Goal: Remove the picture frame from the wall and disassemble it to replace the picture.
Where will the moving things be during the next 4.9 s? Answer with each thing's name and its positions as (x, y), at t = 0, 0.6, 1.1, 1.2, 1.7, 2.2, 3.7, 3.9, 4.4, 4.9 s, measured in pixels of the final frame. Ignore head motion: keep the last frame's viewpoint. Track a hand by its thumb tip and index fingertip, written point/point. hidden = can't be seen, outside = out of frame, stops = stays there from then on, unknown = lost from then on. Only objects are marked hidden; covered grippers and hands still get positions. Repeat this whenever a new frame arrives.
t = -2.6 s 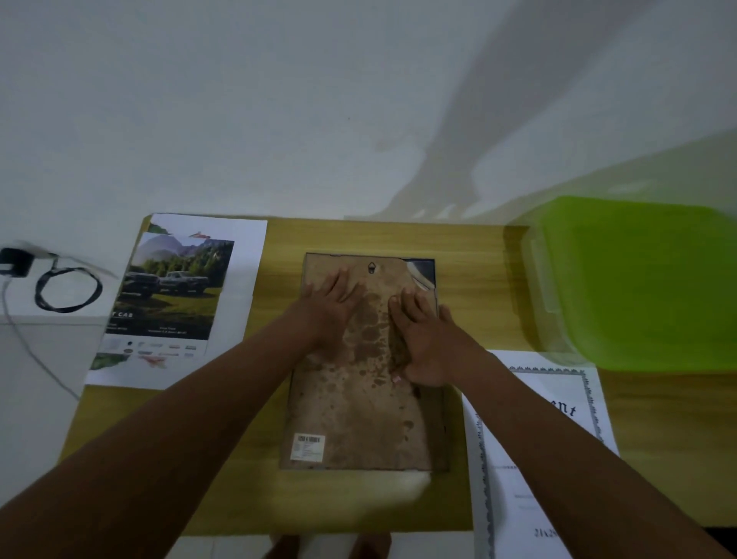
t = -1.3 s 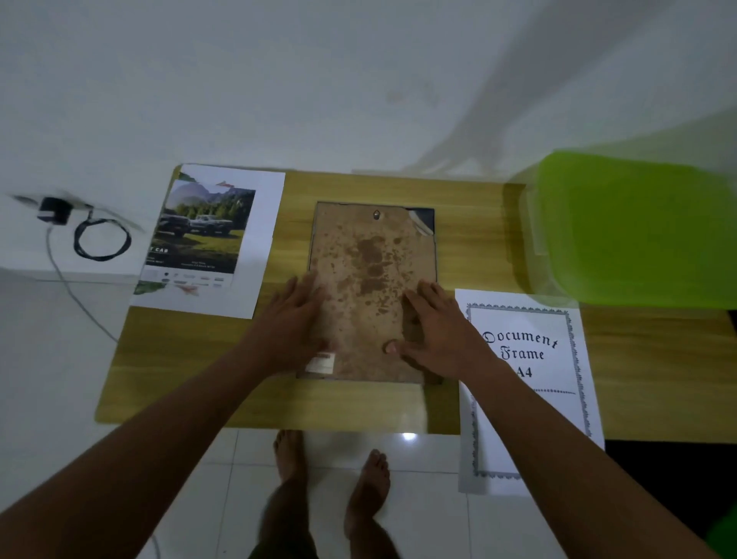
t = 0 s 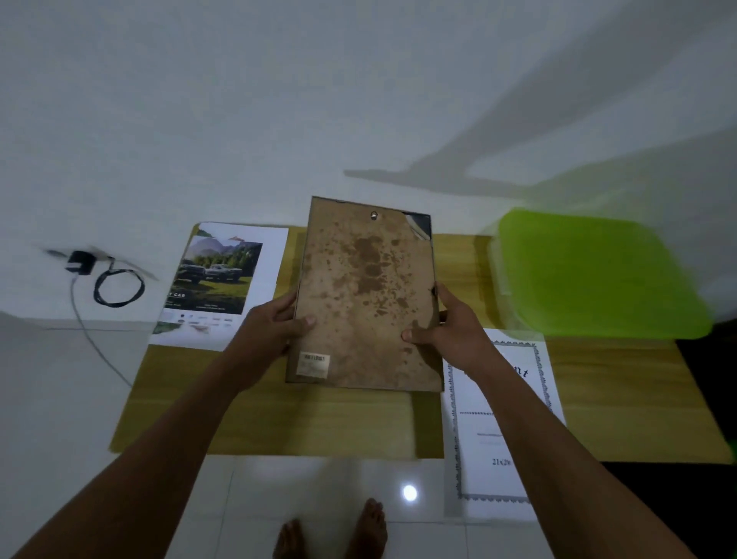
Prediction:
large gray picture frame with truck poster: (366, 294) (337, 219) (361, 223) (358, 220) outside outside outside outside outside outside
left hand: (317, 325)/(316, 290) (282, 298)/(264, 198) (317, 321)/(310, 218) (249, 246)/(225, 145) outside unknown
right hand: (406, 339)/(419, 290) (355, 231)/(394, 208) (432, 205)/(443, 185) (445, 206)/(474, 146) outside unknown

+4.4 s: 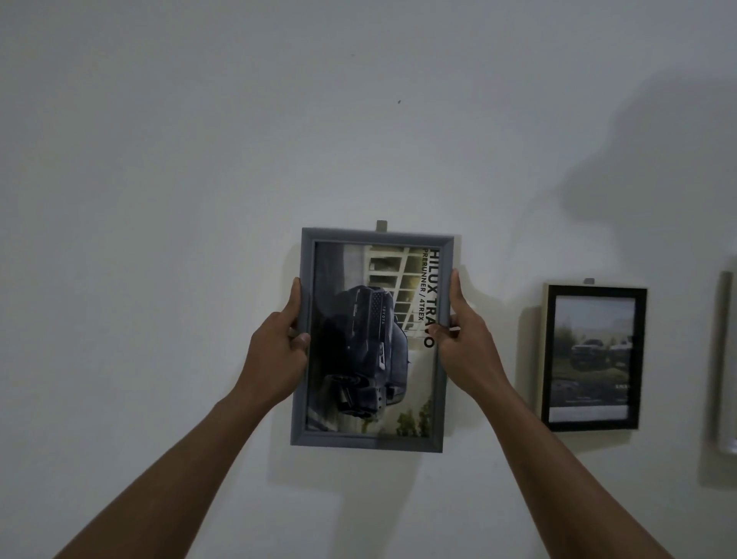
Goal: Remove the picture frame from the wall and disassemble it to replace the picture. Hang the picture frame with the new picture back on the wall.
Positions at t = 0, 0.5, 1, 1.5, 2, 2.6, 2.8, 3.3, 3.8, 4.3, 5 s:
small black picture frame with gray back: (593, 357) (593, 357) (593, 357) (593, 357) (593, 357) (593, 357) (593, 357) (593, 357) (593, 357) (593, 356) (615, 389)
truck picture with pale sky: (593, 357) (593, 357) (593, 357) (593, 357) (593, 357) (593, 357) (593, 357) (593, 357) (593, 357) (592, 356) (613, 389)
left hand: (305, 331)/(296, 275) (307, 339)/(295, 283) (310, 342)/(297, 286) (314, 345)/(297, 291) (312, 345)/(296, 292) (316, 344)/(295, 295) (317, 344)/(294, 295) (354, 352)/(334, 309) (574, 381)/(547, 352) (547, 379)/(547, 340) (550, 413)/(553, 350)
right hand: (434, 324)/(455, 268) (434, 336)/(456, 278) (436, 332)/(458, 288) (439, 329)/(460, 291) (438, 331)/(461, 292) (438, 329)/(463, 291) (439, 329)/(464, 291) (461, 345)/(477, 308) (645, 368)/(651, 344) (644, 378)/(650, 347) (683, 409)/(683, 359)

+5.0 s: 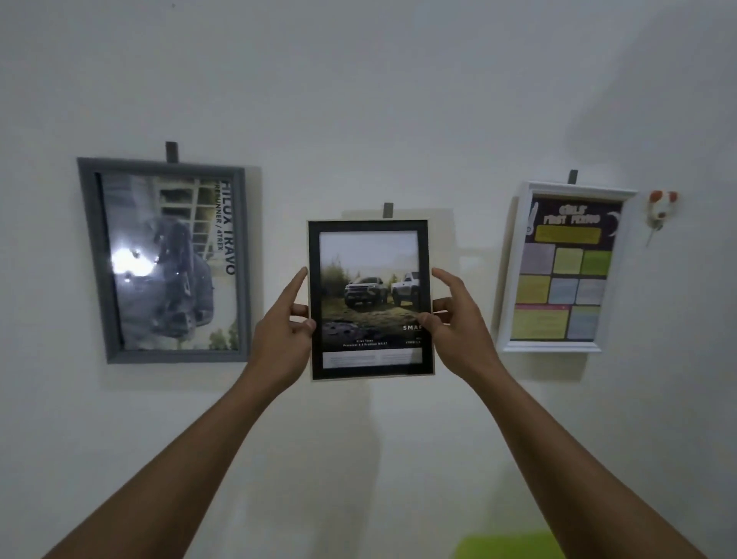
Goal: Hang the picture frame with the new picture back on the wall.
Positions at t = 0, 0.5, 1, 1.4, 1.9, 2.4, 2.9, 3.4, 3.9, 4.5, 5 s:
small black picture frame with gray back: (371, 299) (325, 543) outside outside outside outside outside outside outside stops
truck picture with pale sky: (371, 299) (325, 542) outside outside outside hidden hidden hidden hidden hidden hidden
left hand: (308, 319)/(308, 264) outside/(254, 489) outside outside outside outside outside outside outside outside outside
right hand: (424, 313)/(430, 272) outside/(396, 492) outside outside outside outside outside outside outside outside outside

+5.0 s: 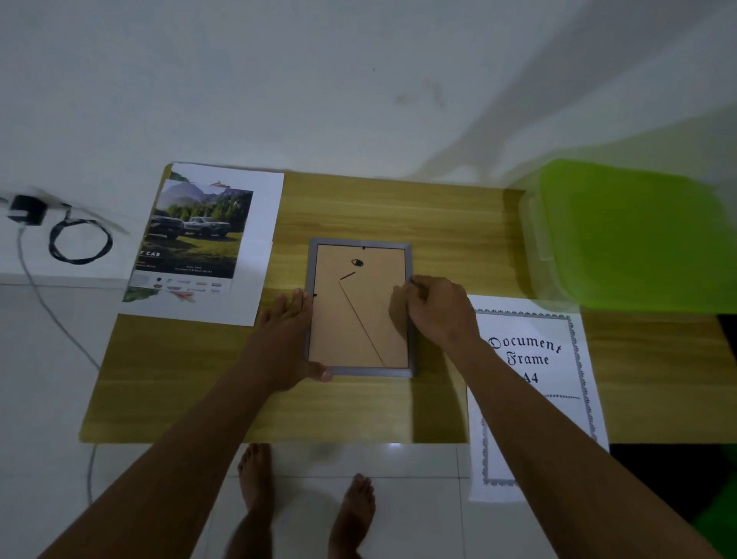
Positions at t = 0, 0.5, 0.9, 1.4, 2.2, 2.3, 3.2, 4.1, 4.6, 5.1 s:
brown backing board with stand: (359, 305) (359, 305) (359, 305) (359, 305) (359, 305) (359, 305) (361, 301) (365, 301) (365, 301) (405, 259)
right hand: (411, 285)/(411, 287) (368, 244)/(373, 236) (367, 237)/(374, 237) (372, 238)/(378, 238) (330, 288)/(318, 270) (329, 287)/(319, 272) (345, 295)/(378, 270) (367, 303)/(384, 287) (366, 303)/(385, 289) (402, 258)/(427, 243)

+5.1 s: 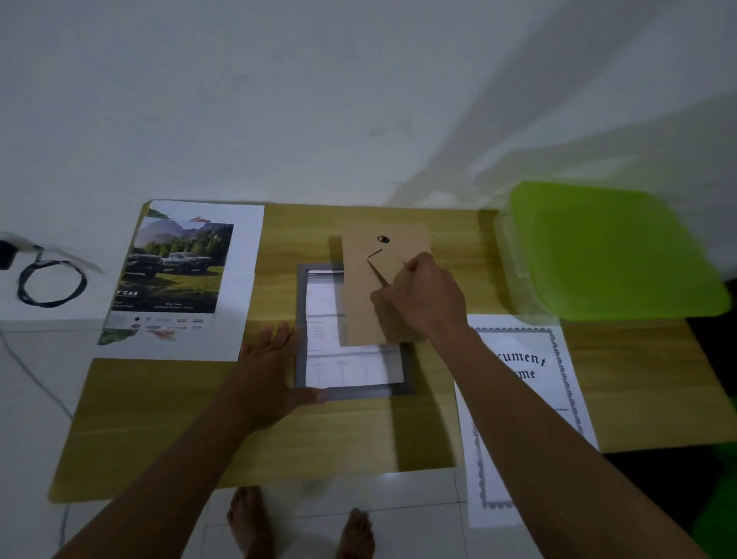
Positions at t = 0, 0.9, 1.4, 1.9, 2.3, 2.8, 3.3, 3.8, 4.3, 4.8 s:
brown backing board with stand: (388, 284) (444, 256) stops
truck picture with pale sky: (346, 334) (346, 334) (346, 334) (349, 327) (351, 319) (355, 293) (384, 297) (488, 397) (512, 399) (514, 393)
left hand: (326, 395)/(300, 316) (327, 392)/(299, 316) (317, 395)/(295, 315) (332, 384)/(298, 319) (329, 364)/(299, 316) (318, 314)/(314, 292) (349, 313)/(328, 282) (459, 409)/(457, 336) (487, 402)/(473, 349) (485, 394)/(475, 364)
right hand: (385, 283)/(409, 267) (394, 286)/(400, 265) (358, 314)/(375, 270) (354, 317)/(373, 265) (365, 293)/(373, 252) (391, 274)/(405, 255) (423, 277)/(408, 267) (512, 370)/(528, 339) (545, 388)/(550, 364) (540, 380)/(539, 359)

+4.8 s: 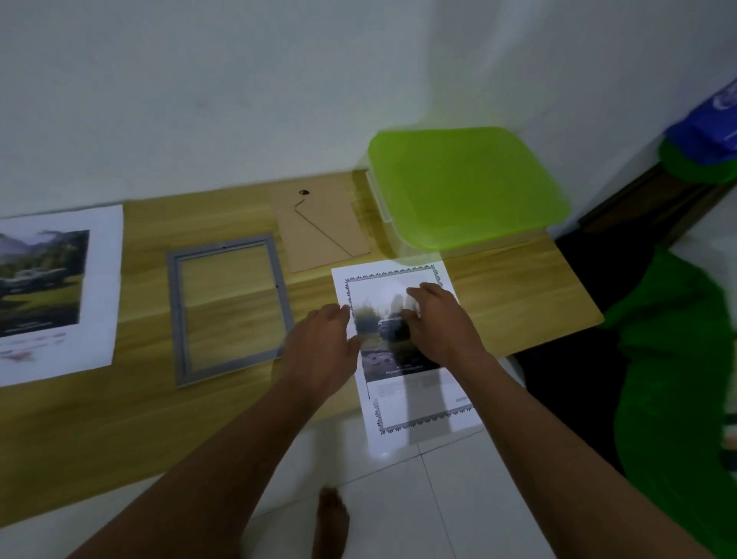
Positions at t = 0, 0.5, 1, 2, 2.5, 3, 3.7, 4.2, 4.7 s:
truck picture with mountains and forest: (38, 288) (38, 288) (38, 288) outside outside (146, 296) (225, 309) (222, 301) (224, 299)
left hand: (357, 333)/(348, 309) (81, 350)/(74, 339) outside outside outside (80, 304)/(57, 249) (199, 323)/(182, 286) (206, 320)/(188, 280) (197, 366)/(160, 290)
right hand: (410, 309)/(411, 291) (166, 306)/(174, 283) (22, 310)/(70, 295) outside/(44, 276) outside (182, 263)/(187, 232) (239, 302)/(252, 265) (236, 298)/(247, 269) (315, 226)/(328, 217)

